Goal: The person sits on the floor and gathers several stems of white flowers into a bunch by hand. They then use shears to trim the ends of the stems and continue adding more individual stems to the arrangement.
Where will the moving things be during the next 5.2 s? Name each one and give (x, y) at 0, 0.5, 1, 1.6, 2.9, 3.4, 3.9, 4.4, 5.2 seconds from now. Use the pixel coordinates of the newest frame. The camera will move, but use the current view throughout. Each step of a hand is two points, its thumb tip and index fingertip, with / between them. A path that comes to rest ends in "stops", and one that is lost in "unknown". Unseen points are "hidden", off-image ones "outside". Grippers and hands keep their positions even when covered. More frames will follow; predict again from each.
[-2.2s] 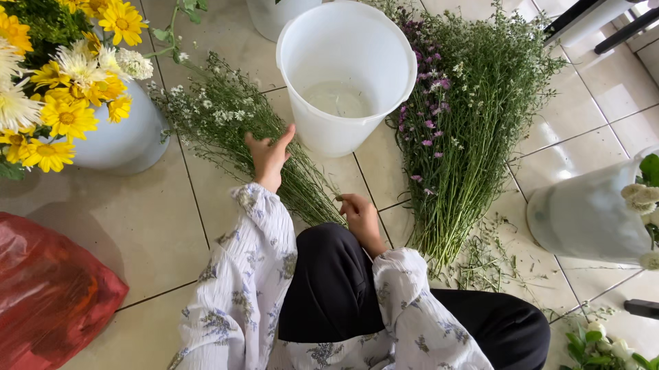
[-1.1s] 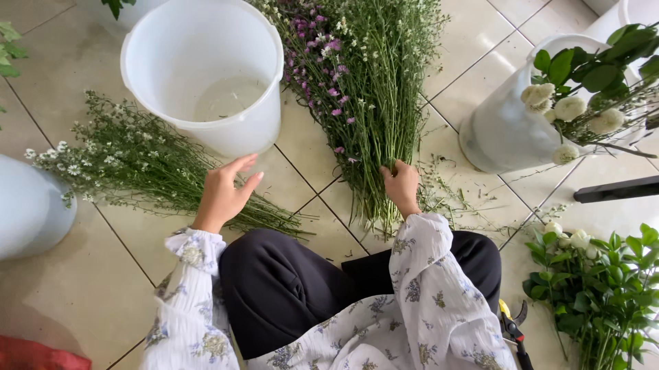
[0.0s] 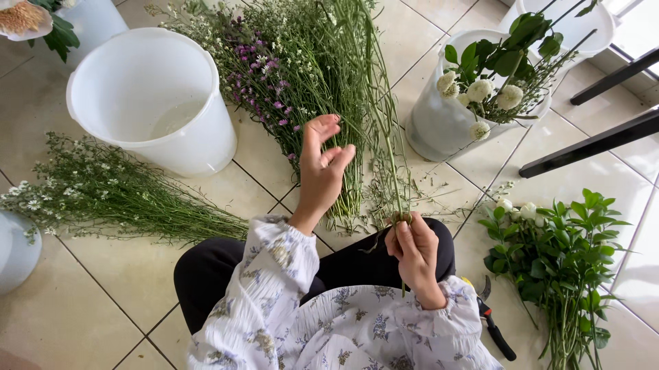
long branching stem with small white buds: (379, 108) (511, 144) (376, 122) (340, 175) (349, 199) (352, 199) (351, 198) (352, 198) (334, 171)
left hand: (351, 146)/(333, 118) (362, 101)/(343, 70) (270, 68)/(378, 21) (244, 137)/(311, 102) (259, 172)/(337, 127) (269, 176)/(340, 138) (281, 178)/(343, 150) (273, 180)/(355, 142) (221, 162)/(266, 103)
right hand: (403, 221)/(385, 223) (464, 287)/(458, 274) (454, 257)/(448, 267) (482, 279)/(481, 269) (491, 284)/(488, 282) (488, 283)/(483, 282) (486, 282)/(481, 281) (490, 281)/(487, 279) (511, 255)/(505, 257)

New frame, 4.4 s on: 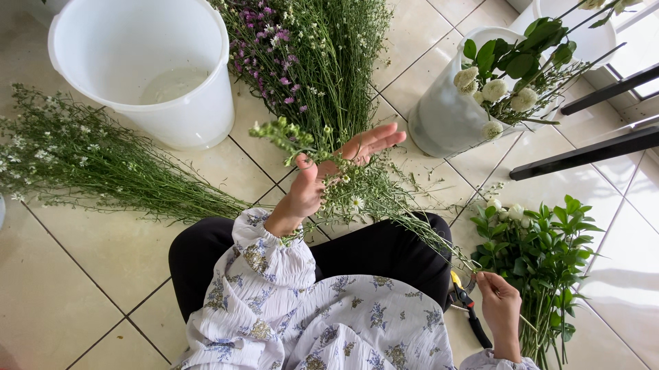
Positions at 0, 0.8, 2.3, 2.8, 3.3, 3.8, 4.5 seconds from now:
long branching stem with small white buds: (360, 185) (352, 155) (288, 156) (277, 155) (277, 158) (275, 198) (276, 195)
left hand: (300, 159)/(389, 127) (242, 134)/(292, 74) (354, 152)/(370, 153) (336, 140)/(352, 137) (346, 147)/(361, 142) (398, 184)/(399, 179) (399, 172)/(403, 180)
right hand: (479, 275)/(476, 273) (510, 253)/(503, 254) (487, 158)/(479, 163) (464, 191)/(480, 179) (427, 165)/(433, 160) (405, 182)/(406, 179) (440, 167)/(437, 171)

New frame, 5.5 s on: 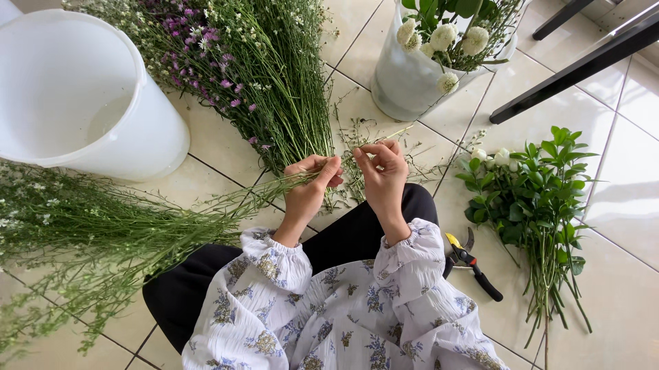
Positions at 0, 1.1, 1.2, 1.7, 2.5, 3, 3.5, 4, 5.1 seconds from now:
long branching stem with small white buds: (227, 213) (220, 212) (220, 212) (224, 205) (237, 208) (237, 200) (247, 197) (256, 201) (262, 213)
pruning shears with black, red and yellow handles: (470, 261) (470, 261) (470, 261) (470, 261) (470, 261) (470, 261) (470, 261) (476, 267) (395, 215)
left hand: (341, 159)/(341, 166) (326, 157)/(328, 167) (329, 161)/(330, 168) (343, 166)/(344, 174) (351, 173)/(351, 180) (355, 175)/(351, 177) (352, 171)/(351, 172) (352, 175)/(349, 173) (364, 179)/(365, 185)
right hand: (357, 150)/(360, 149) (395, 148)/(409, 150) (366, 152)/(375, 128) (353, 170)/(354, 167) (448, 156)/(440, 157) (374, 174)/(375, 166) (476, 202)/(479, 212) (426, 283)/(479, 271) (359, 231)/(349, 219)

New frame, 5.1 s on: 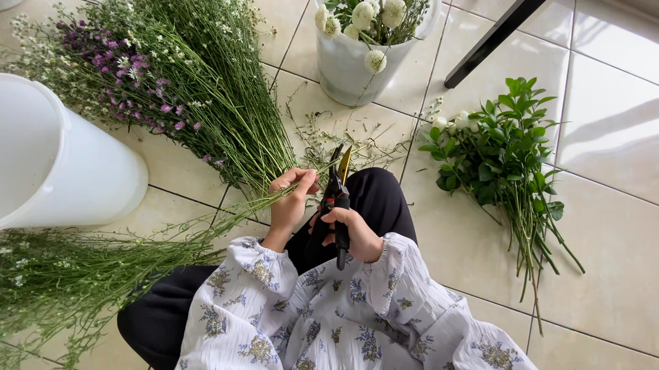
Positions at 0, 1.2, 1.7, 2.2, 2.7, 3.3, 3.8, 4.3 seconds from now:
long branching stem with small white buds: (216, 226) (206, 230) (204, 233) (193, 232) (158, 240) (115, 243) (140, 262) (132, 266)
pruning shears with black, red and yellow handles: (337, 200) (468, 207) (431, 236) stops
left hand: (313, 170)/(318, 176) (308, 170)/(314, 179) (316, 182)/(318, 194) (316, 180)/(316, 194) (317, 185)/(316, 196) (285, 237)/(281, 205) (35, 283)/(0, 269) (64, 261)/(43, 264)
right hand: (324, 222)/(315, 213) (448, 226)/(470, 203) (412, 196)/(428, 178) (353, 152)/(344, 159) (307, 189)/(302, 159) (282, 200)/(278, 202) (333, 205)/(328, 206) (308, 212)/(300, 204)

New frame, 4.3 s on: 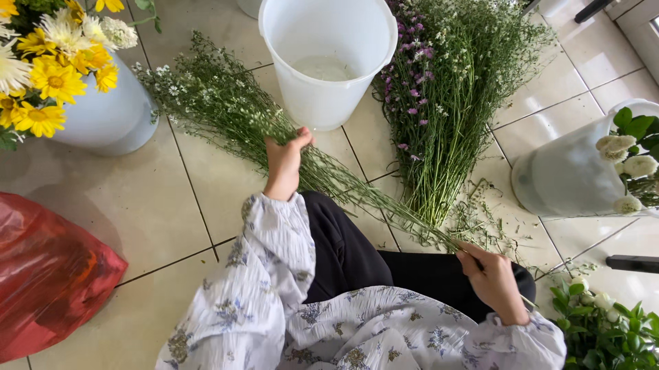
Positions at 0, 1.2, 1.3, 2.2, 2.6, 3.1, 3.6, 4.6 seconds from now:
long branching stem with small white buds: (324, 173) (269, 131) (269, 134) hidden hidden hidden hidden hidden
thin stem with white daisy-like flowers: hidden hidden hidden hidden hidden (501, 114) (522, 89) (604, 92)
left hand: (309, 134)/(287, 122) (321, 173)/(314, 149) (318, 176)/(312, 152) (329, 155)/(328, 136) (388, 186)/(394, 170) (444, 223)/(454, 205) (421, 214)/(423, 197) (431, 207)/(428, 191)
right hand: (462, 255)/(456, 242) (326, 184)/(326, 180) (325, 193)/(324, 179) (441, 170)/(446, 167) (471, 164)/(469, 162) (476, 173)/(484, 164) (495, 157)/(498, 147) (552, 188)/(540, 176)

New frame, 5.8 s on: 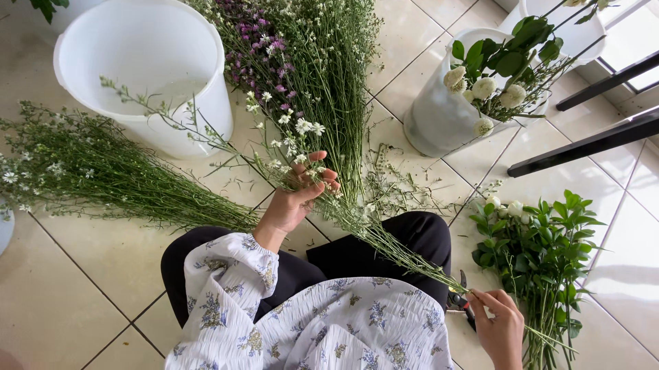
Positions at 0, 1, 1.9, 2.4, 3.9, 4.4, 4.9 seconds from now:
thin stem with white daisy-like flowers: (345, 211) (338, 207) (325, 165) (289, 190) (318, 210) stops
wispy green sprig with tiny buds: hidden hidden hidden hidden outside (570, 273) (541, 246)
left hand: (322, 187)/(324, 158) (314, 207)/(334, 180) (390, 252)/(389, 203) (367, 228)/(368, 205) (342, 213)/(341, 205) stops
right hand: (469, 297)/(469, 293) (480, 291)/(480, 285) (428, 278)/(428, 265) (379, 239)/(377, 238) outside (571, 344)/(559, 338) (542, 335)/(563, 311)

